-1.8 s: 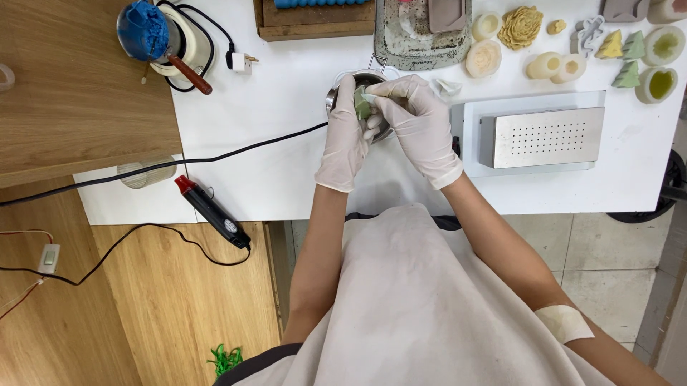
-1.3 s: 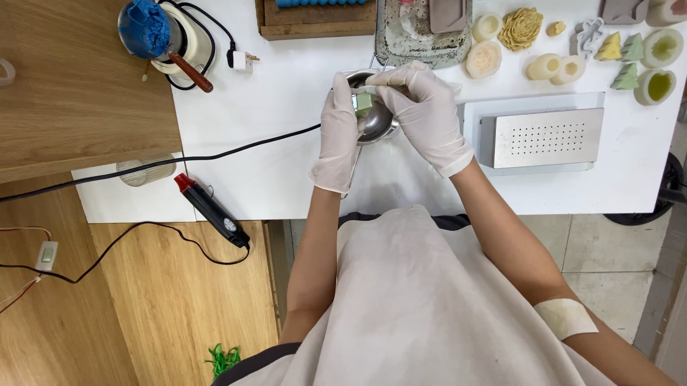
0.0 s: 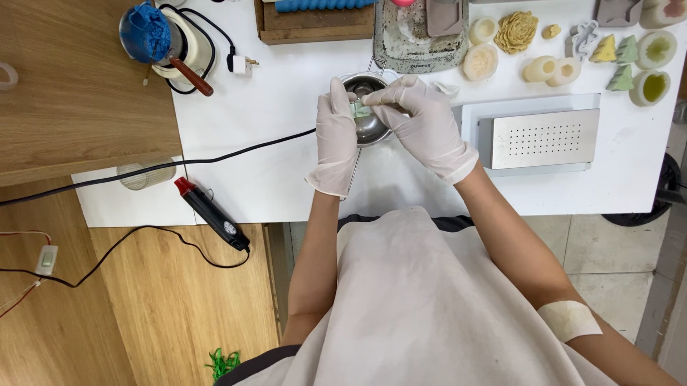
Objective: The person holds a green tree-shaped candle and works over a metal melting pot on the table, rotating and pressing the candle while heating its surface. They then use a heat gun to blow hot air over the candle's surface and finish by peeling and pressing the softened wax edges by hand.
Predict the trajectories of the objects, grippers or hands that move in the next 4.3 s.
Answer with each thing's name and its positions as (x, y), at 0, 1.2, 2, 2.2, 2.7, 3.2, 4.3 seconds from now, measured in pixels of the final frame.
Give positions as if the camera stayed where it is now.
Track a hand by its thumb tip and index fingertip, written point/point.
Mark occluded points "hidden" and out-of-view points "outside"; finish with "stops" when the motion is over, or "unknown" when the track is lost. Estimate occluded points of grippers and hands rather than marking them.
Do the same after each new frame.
small metal carving knife: (376, 103) (375, 92) (395, 94) (396, 101) (404, 101) (402, 104) (381, 120)
left hand: (336, 83)/(353, 99) (335, 83)/(360, 101) (332, 90)/(348, 98) (367, 92)/(355, 87) (377, 120)/(350, 101) (388, 131)/(348, 106) (371, 125)/(358, 113)
right hand: (375, 110)/(369, 100) (376, 97)/(370, 89) (396, 99)/(393, 89) (395, 105)/(395, 96) (403, 105)/(399, 98) (400, 109)/(400, 96) (379, 125)/(378, 115)

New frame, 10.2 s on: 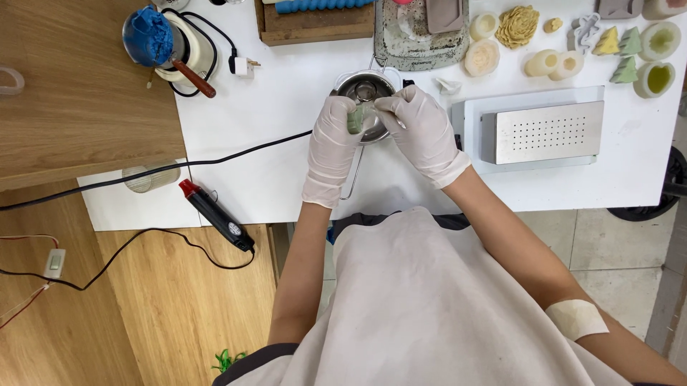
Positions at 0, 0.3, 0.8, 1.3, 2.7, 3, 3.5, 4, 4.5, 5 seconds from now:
left hand: (370, 119)/(349, 110) (369, 120)/(361, 112) (373, 126)/(357, 114) (335, 111)/(347, 116) (354, 104)/(351, 119) (355, 109)/(352, 125) (349, 109)/(353, 125) (353, 110)/(353, 126) (354, 107)/(356, 124) (341, 98)/(349, 118)

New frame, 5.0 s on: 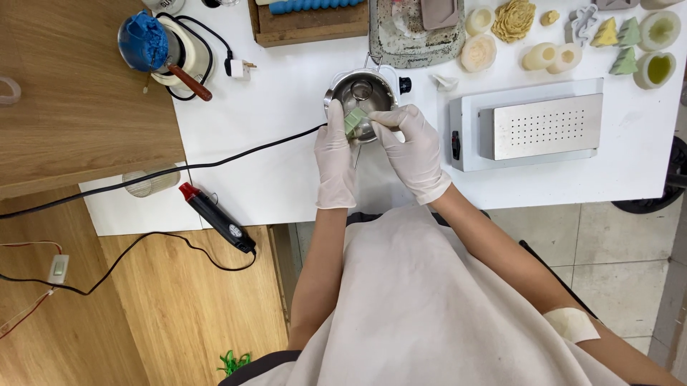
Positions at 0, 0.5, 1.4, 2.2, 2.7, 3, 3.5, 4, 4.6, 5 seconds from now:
green tree-shaped candle: (353, 119) (356, 115) (356, 118) (359, 115) (357, 113) (355, 113) (355, 103) (355, 107) stops
small metal carving knife: (385, 127) (384, 124) (381, 128) (388, 124) (379, 128) (387, 124) (378, 107) (377, 115) stops
left hand: (334, 101)/(344, 120) (336, 101)/(346, 109) (341, 105)/(343, 121) (345, 101)/(344, 121) (341, 100)/(342, 120) (340, 99)/(341, 119) (349, 95)/(337, 113) (348, 94)/(336, 113) (339, 94)/(346, 96) (335, 91)/(345, 92)
right hand: (375, 125)/(375, 115) (370, 123)/(372, 111) (369, 128)/(369, 120) (374, 121)/(375, 110) (371, 124)/(370, 116) (375, 122)/(375, 110) (378, 110)/(374, 99) (378, 122)/(374, 113) (370, 115)/(369, 104) (368, 118)/(369, 109)

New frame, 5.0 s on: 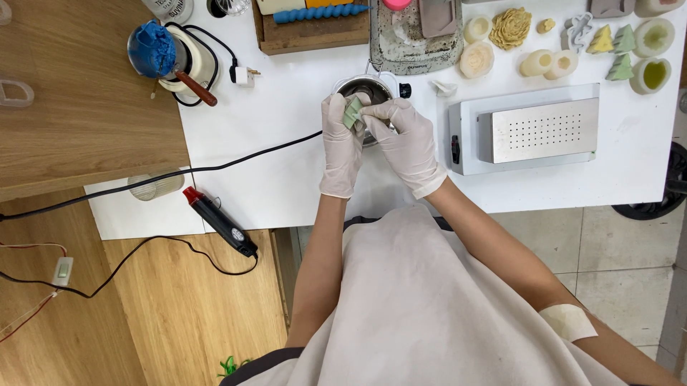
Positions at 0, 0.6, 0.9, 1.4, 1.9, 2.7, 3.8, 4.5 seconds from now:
small metal carving knife: (379, 120) (379, 121) (382, 110) (377, 102) (374, 105) (377, 113) (380, 119) (379, 128)
left hand: (335, 95)/(345, 96) (320, 99)/(340, 100) (330, 101)/(343, 90) (335, 98)/(365, 97) (338, 100)/(360, 101) (342, 96)/(357, 89) (343, 97)/(337, 107) (327, 90)/(341, 84)
right hand: (368, 121)/(368, 112) (368, 121)/(367, 110) (376, 114)/(375, 107) (383, 100)/(381, 92) (374, 108)/(371, 97) (369, 117)/(367, 108) (366, 118)/(365, 110) (368, 129)/(365, 119)

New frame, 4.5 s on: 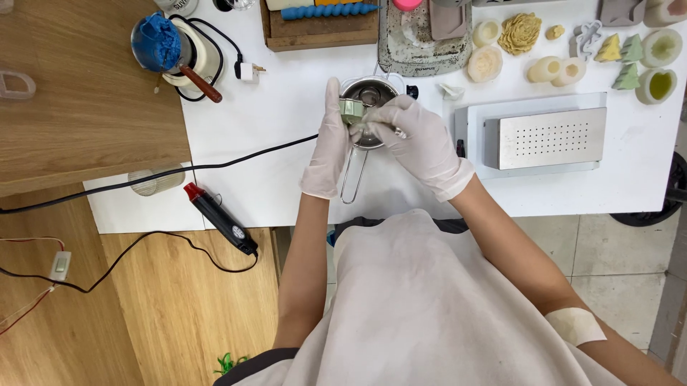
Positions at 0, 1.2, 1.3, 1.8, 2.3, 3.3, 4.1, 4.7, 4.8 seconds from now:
green tree-shaped candle: (351, 108) (356, 124) (359, 127) (357, 127) (352, 134) (350, 144) (353, 128) (346, 109) (338, 112)
small metal carving knife: (382, 127) (388, 106) (387, 108) (385, 120) (391, 113) (371, 137) (378, 120) (382, 109) (386, 107)
left hand: (330, 87)/(343, 81) (388, 124)/(352, 108) (392, 131)/(355, 112) (390, 133)/(338, 79) (374, 143)/(345, 83) (333, 156)/(384, 118) (342, 146)/(387, 108) (341, 119)/(358, 87) (335, 121)/(349, 86)
right hand: (371, 127)/(369, 117) (395, 105)/(390, 96) (396, 106)/(390, 99) (390, 118)/(385, 109) (398, 112)/(392, 104) (374, 149)/(370, 139) (380, 122)/(376, 110) (379, 114)/(380, 101) (388, 114)/(387, 98)

